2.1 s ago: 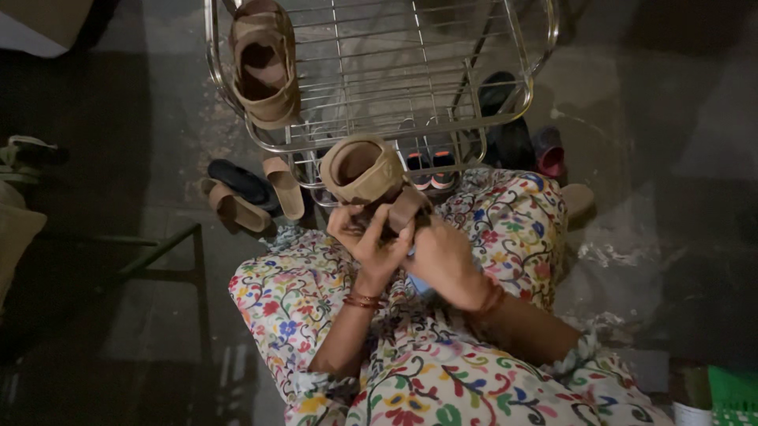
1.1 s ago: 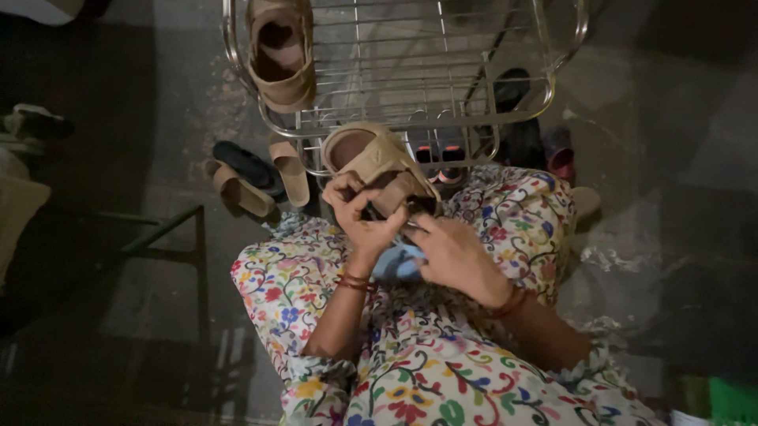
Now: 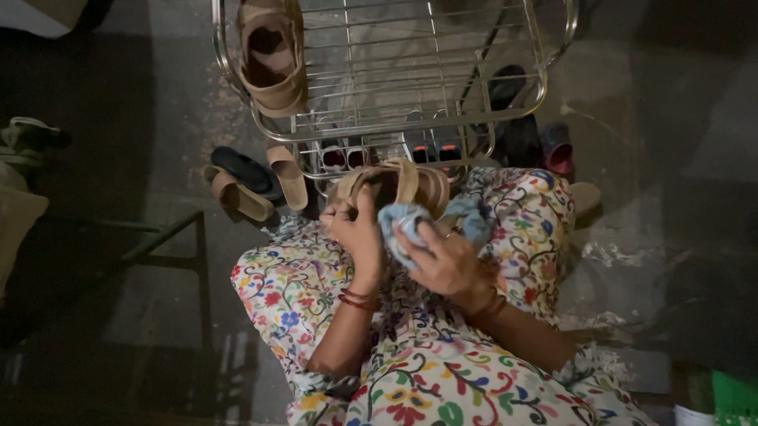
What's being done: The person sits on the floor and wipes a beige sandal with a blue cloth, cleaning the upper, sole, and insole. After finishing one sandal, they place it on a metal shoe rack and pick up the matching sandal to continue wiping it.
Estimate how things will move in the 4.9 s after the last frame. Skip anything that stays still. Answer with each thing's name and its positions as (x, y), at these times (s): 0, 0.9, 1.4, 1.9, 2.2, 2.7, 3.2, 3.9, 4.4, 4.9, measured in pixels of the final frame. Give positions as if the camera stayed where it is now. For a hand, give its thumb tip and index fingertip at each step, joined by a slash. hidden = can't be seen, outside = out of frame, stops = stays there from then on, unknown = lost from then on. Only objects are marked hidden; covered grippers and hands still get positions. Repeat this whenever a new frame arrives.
beige strapped sandal: (391, 192) (386, 208) (393, 204) (394, 200) (402, 197) (403, 205) (412, 223) (411, 239) (398, 211) (419, 230)
blue cloth: (420, 225) (437, 225) (437, 240) (452, 208) (432, 233) (461, 231) (452, 205) (449, 194) (445, 266) (476, 201)
left hand: (365, 191)/(369, 199) (365, 205)/(363, 213) (366, 203)/(369, 197) (371, 192)/(372, 198) (374, 192)/(377, 201) (383, 210)/(381, 197) (383, 223)/(393, 211) (389, 230)/(377, 223) (364, 207)/(365, 206) (415, 234)/(389, 228)
right hand: (410, 252)/(396, 227) (444, 233)/(424, 199) (446, 257)/(438, 229) (454, 225)/(446, 193) (428, 255)/(418, 233) (463, 239)/(456, 223) (462, 225)/(450, 195) (461, 209)/(445, 180) (460, 280)/(447, 256) (454, 211)/(473, 174)

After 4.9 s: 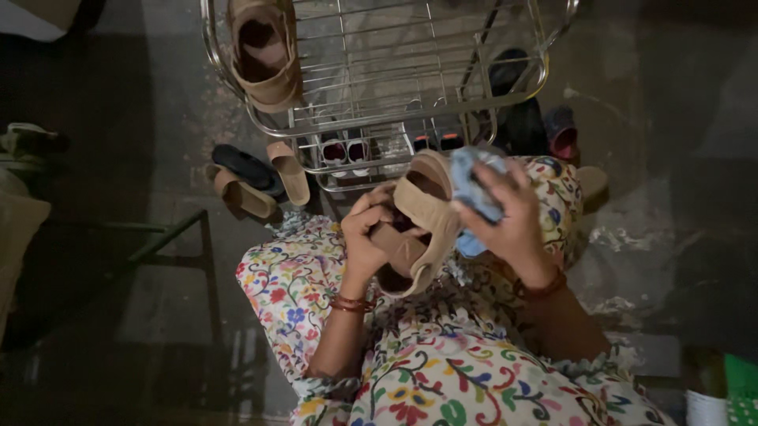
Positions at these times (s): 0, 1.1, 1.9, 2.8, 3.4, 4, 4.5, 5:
beige strapped sandal: (419, 222) (394, 206) (390, 194) (389, 191) (389, 202) (359, 199) (394, 209) (370, 198)
blue cloth: (476, 192) (447, 213) (458, 248) (460, 220) (447, 202) (434, 237) (435, 187) (418, 232)
left hand: (416, 227)/(389, 222) (371, 195)/(365, 205) (372, 202)/(364, 211) (433, 219)/(398, 204) (410, 235)/(392, 232) (382, 230)/(364, 236) (403, 252)/(392, 240) (398, 240)/(374, 237)
right hand: (455, 203)/(472, 164) (447, 229)/(439, 198) (452, 258)/(461, 237) (449, 230)/(457, 213) (449, 201)/(442, 165) (457, 246)/(428, 220) (452, 202)/(422, 173) (440, 254)/(405, 238)

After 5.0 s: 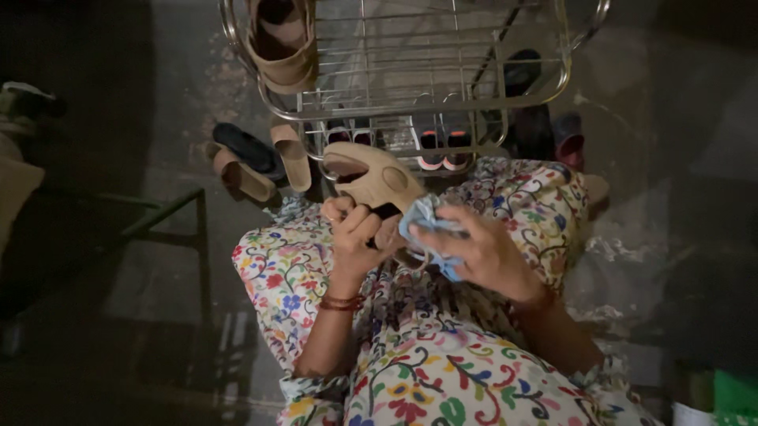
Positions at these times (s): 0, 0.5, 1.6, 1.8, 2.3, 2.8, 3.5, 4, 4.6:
beige strapped sandal: (381, 189) (392, 204) (375, 192) (381, 189) (390, 184) (427, 178) (423, 184) (421, 214) (413, 222)
blue cloth: (429, 227) (470, 211) (451, 237) (437, 212) (426, 231) (441, 237) (454, 249) (449, 177) (453, 239)
left hand: (406, 234)/(382, 229) (405, 239)/(372, 229) (377, 206)/(355, 211) (391, 205)/(374, 205) (365, 190)/(371, 184) (423, 211)/(424, 209) (454, 236)/(422, 237) (414, 220)/(394, 232) (395, 211)/(372, 229)
right hand: (448, 251)/(416, 233) (494, 227)/(458, 199) (465, 250)/(454, 220) (443, 243)/(432, 213) (438, 244)/(429, 217) (438, 191)/(473, 162) (441, 191)/(455, 159) (447, 196)/(445, 152) (457, 251)/(440, 233)

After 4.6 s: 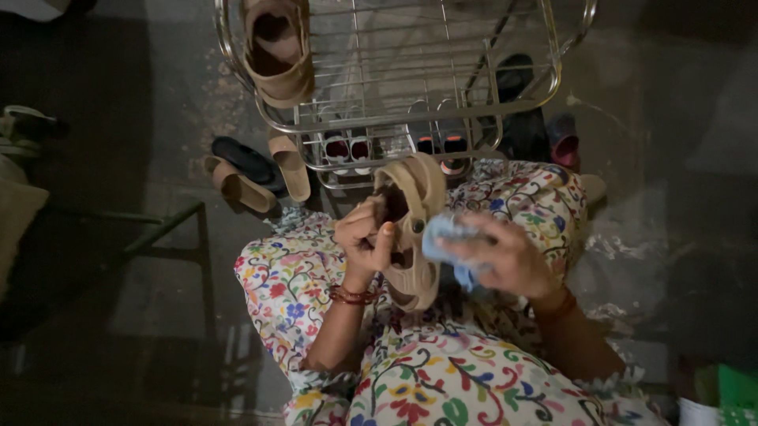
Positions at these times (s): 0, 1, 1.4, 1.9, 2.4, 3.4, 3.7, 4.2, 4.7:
beige strapped sandal: (410, 230) (414, 228) (405, 218) (398, 220) (387, 216) (372, 197) (387, 200) (428, 202) (419, 198)
blue cloth: (450, 245) (457, 269) (438, 242) (457, 244) (423, 234) (445, 237) (434, 247) (485, 206) (452, 243)
left hand: (392, 219)/(370, 237) (387, 209)/(370, 232) (383, 203)/(371, 229) (371, 203)/(360, 228) (352, 201)/(362, 227) (336, 190)/(344, 216) (338, 183)/(355, 214) (413, 203)/(422, 192) (414, 200)/(422, 195)
right hand: (455, 257)/(437, 239) (468, 282)/(435, 262) (442, 267)/(417, 233) (462, 248)/(440, 231) (441, 251)/(412, 221) (456, 250)/(431, 224) (423, 267)/(428, 243) (477, 211)/(482, 192) (460, 234)/(475, 210)

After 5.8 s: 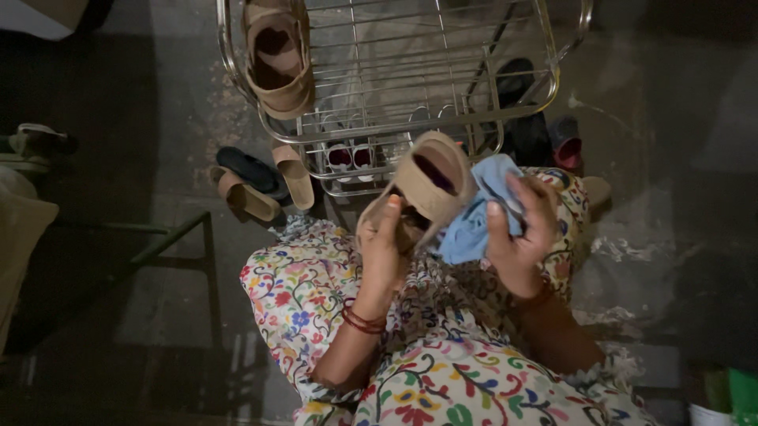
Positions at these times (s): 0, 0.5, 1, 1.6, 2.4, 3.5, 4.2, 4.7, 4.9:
beige strapped sandal: (420, 192) (404, 183) (410, 198) (377, 173) (388, 178) (388, 181) (444, 206) (409, 234) (408, 236)
blue cloth: (482, 209) (433, 262) (448, 200) (429, 254) (434, 264) (433, 224) (433, 245) (511, 211) (429, 190)
left hand: (391, 201)/(403, 192) (354, 187)/(387, 175) (365, 196)/(390, 183) (323, 176)/(342, 172) (343, 176)/(357, 165) (345, 192)/(370, 175) (439, 245)/(444, 234) (412, 283)/(416, 273) (417, 277)/(429, 247)
right hand: (493, 204)/(509, 181) (455, 247)/(460, 229) (438, 208)/(439, 184) (446, 259)/(434, 239) (458, 270)/(436, 251) (445, 243)/(427, 220) (437, 259)/(429, 241) (513, 194)/(521, 167) (422, 194)/(417, 171)

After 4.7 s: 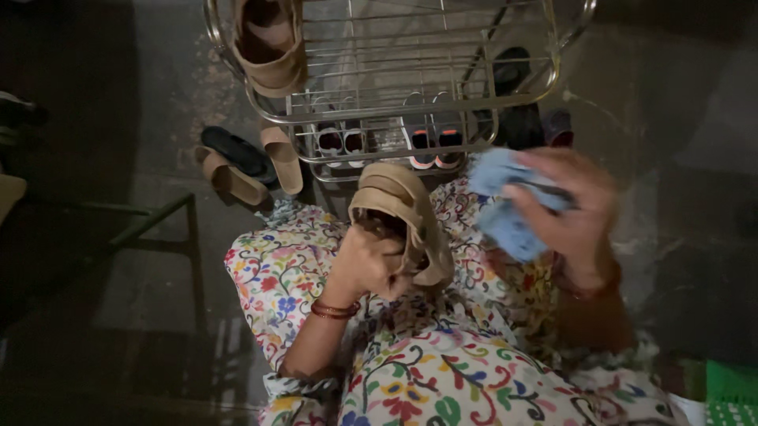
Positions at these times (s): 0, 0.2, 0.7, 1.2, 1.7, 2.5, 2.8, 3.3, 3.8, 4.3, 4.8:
beige strapped sandal: (403, 222) (402, 225) (392, 212) (386, 210) (389, 210) (386, 211) (390, 209) (379, 210) (371, 202) (382, 183) (375, 191)
blue cloth: (509, 201) (426, 177) (430, 192) (433, 221) (435, 223) (433, 213) (441, 227) (464, 243) (458, 230) (418, 231) (404, 159)
left hand: (404, 273)/(409, 263) (410, 266)/(424, 237) (413, 253)/(415, 245) (401, 243)/(407, 241) (404, 252)/(406, 250) (394, 234)/(394, 232) (394, 229)/(395, 231) (368, 225)/(362, 225) (363, 218)/(363, 214) (367, 207)/(374, 210) (399, 203)/(401, 198)
right hand: (512, 185)/(522, 157) (419, 181)/(414, 157) (434, 222)/(416, 197) (435, 253)/(415, 235) (436, 256)/(415, 239) (441, 246)/(420, 229) (460, 251)/(436, 242) (461, 256)/(457, 250) (494, 235)/(477, 215) (440, 234)/(434, 218) (418, 198)/(401, 174)

